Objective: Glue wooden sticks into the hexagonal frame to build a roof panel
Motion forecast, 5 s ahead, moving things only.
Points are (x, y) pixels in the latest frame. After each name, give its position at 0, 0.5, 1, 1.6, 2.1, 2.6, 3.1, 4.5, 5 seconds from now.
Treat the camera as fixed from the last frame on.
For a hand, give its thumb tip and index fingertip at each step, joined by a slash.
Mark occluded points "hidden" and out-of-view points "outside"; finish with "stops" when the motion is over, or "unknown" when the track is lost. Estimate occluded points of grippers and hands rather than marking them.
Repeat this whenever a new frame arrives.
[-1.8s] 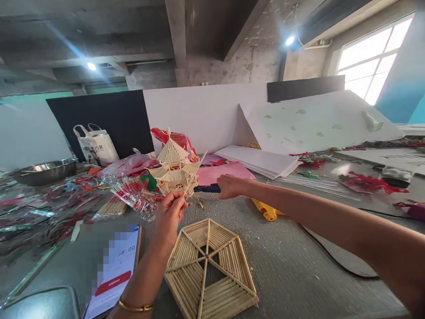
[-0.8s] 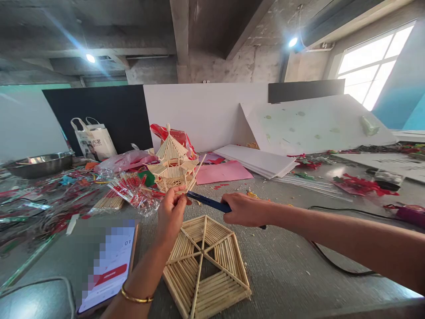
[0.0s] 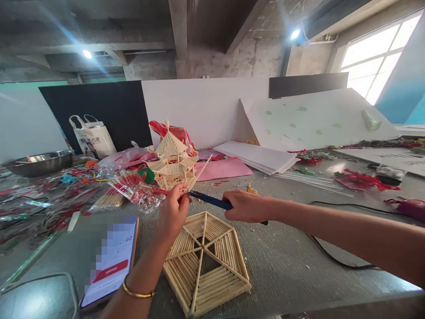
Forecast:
blue-handled cutting pliers: (215, 202) (213, 200) (212, 199) (211, 198) (206, 197) (198, 200) (203, 195) (205, 191) (214, 193)
thin wooden stick: (198, 176) (199, 179) (199, 178) (199, 181) (197, 183) hidden hidden hidden (201, 197)
left hand: (186, 196)/(188, 186) (186, 197)/(187, 187) (187, 196)/(188, 187) (188, 195)/(188, 190) (184, 197)/(183, 191) (181, 206)/(179, 206) (187, 205)/(185, 212) (218, 251)/(215, 255) (205, 195)/(202, 196)
right hand: (229, 215)/(228, 210) (226, 213)/(227, 210) (226, 212)/(227, 210) (225, 211)/(226, 210) (210, 210)/(219, 209) (204, 211)/(214, 210) (204, 206)/(218, 202) (206, 207)/(210, 196) (209, 203)/(211, 187)

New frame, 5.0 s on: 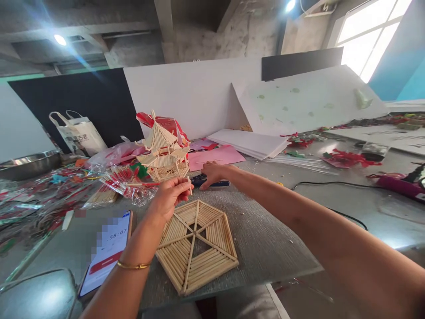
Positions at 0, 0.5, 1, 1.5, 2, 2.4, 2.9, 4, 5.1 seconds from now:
blue-handled cutting pliers: (207, 182) (213, 172) (210, 185) (209, 186) (210, 184) (206, 183) (199, 176) (205, 179) (205, 179)
thin wooden stick: (191, 186) (182, 182) (186, 176) (186, 177) (189, 178) (185, 177) (180, 178) (207, 223) hidden
left hand: (193, 184)/(192, 185) (180, 181)/(176, 178) (184, 180)/(180, 179) (185, 180)/(181, 179) (192, 182)/(189, 181) (188, 182)/(188, 183) (182, 181)/(180, 182) (207, 227)/(209, 229) (203, 245)/(207, 250)
right hand: (202, 191)/(204, 177) (223, 185)/(221, 181) (215, 196)/(219, 194) (215, 197)/(218, 195) (215, 195)/(220, 196) (209, 191)/(216, 194) (198, 186)/(208, 183) (212, 208)/(207, 211) (215, 209)/(214, 211)

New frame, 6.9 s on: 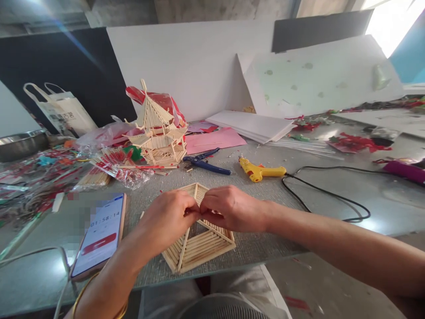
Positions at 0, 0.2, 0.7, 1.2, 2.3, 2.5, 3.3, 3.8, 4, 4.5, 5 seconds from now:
blue-handled cutting pliers: (202, 161) (202, 161) (202, 161) (202, 161) (202, 161) (202, 161) (202, 161) (202, 161) (202, 161) (203, 163) (201, 148)
thin wooden stick: (200, 213) (200, 212) hidden hidden hidden hidden hidden hidden hidden (199, 183) (179, 167)
left hand: (199, 213)/(199, 219) (197, 220)/(196, 227) (197, 231)/(202, 234) (199, 231)/(198, 236) (195, 230)/(195, 238) (194, 230)/(195, 237) (194, 230)/(194, 238) (193, 229)/(197, 238) (196, 224)/(198, 231) (197, 188)/(196, 191) (178, 171)/(179, 176)
right hand: (205, 218)/(204, 217) (204, 211)/(205, 211) (207, 202)/(208, 202) (207, 201)/(209, 202) (208, 203)/(212, 205) (208, 204)/(212, 205) (209, 198)/(210, 200) (212, 186)/(211, 188) (213, 172)/(212, 171) (203, 172)/(203, 158) (214, 157)/(214, 153)

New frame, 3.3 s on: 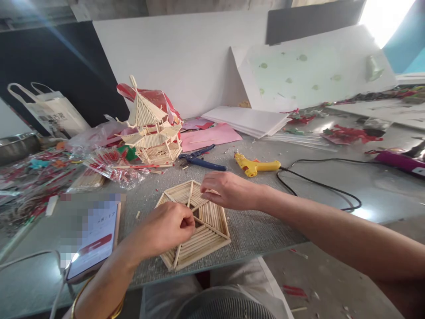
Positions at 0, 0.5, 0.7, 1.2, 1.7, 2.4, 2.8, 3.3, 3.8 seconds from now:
blue-handled cutting pliers: (199, 159) (199, 159) (199, 159) (198, 160) (195, 146) (202, 165) (201, 164) (198, 167) (197, 169)
thin wooden stick: hidden hidden hidden (192, 180) (172, 165) stops
left hand: (190, 227)/(190, 235) (188, 226)/(192, 235) (191, 221)/(193, 228) (190, 185)/(190, 189) (171, 169)/(173, 174) stops
right hand: (203, 195)/(205, 197) (207, 183)/(206, 185) (208, 169)/(207, 167) (199, 169)/(199, 155) (209, 153)/(209, 150) (215, 173)/(213, 168) (215, 173)/(215, 168) (213, 177)/(214, 173) (211, 179)/(212, 176)

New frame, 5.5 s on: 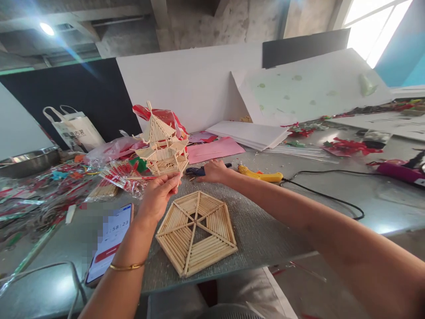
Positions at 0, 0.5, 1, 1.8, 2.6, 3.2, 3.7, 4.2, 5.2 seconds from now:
yellow hot glue gun: (258, 175) (258, 175) (255, 177) (252, 177) (244, 173) (244, 186) (243, 186) (242, 186) (232, 204)
thin wooden stick: (181, 175) (188, 184) (206, 230) hidden (201, 188) (201, 188) (201, 188) (200, 187) (190, 182)
left hand: (180, 180)/(182, 179) (190, 189)/(191, 190) (200, 232)/(203, 235) (198, 234)/(203, 242) (202, 193)/(201, 190) (201, 192)/(198, 191) (201, 191)/(199, 191) (201, 191)/(199, 190) (192, 181)/(190, 182)
right hand: (195, 182)/(206, 173) (252, 164)/(247, 160) (263, 185)/(260, 181) (262, 183)/(260, 181) (237, 187)/(242, 183) (238, 202)/(243, 194) (239, 202)/(244, 196) (238, 202)/(244, 195) (233, 195)/(236, 201)

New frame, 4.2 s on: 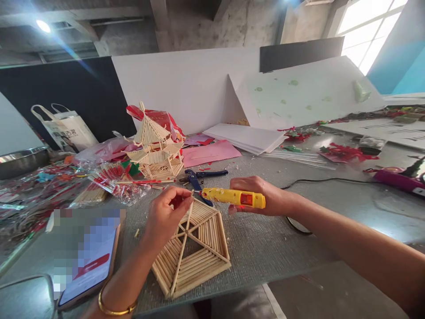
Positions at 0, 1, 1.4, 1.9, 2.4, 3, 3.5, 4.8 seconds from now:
yellow hot glue gun: (235, 197) (225, 216) (225, 215) (225, 215) (227, 184) (241, 174) stops
thin wooden stick: (191, 194) (181, 189) (182, 189) (181, 190) (185, 193) (199, 244) (199, 244) hidden
left hand: (192, 199)/(190, 197) (182, 187)/(180, 189) (182, 188)/(180, 189) (182, 187)/(181, 189) (188, 196)/(186, 198) (196, 246)/(195, 251) (191, 246)/(194, 254) (191, 245)/(188, 256)
right hand: (231, 213)/(238, 205) (226, 205)/(230, 210) (226, 204)/(231, 210) (226, 205)/(230, 209) (234, 185)/(236, 185) (237, 180)/(245, 176) stops

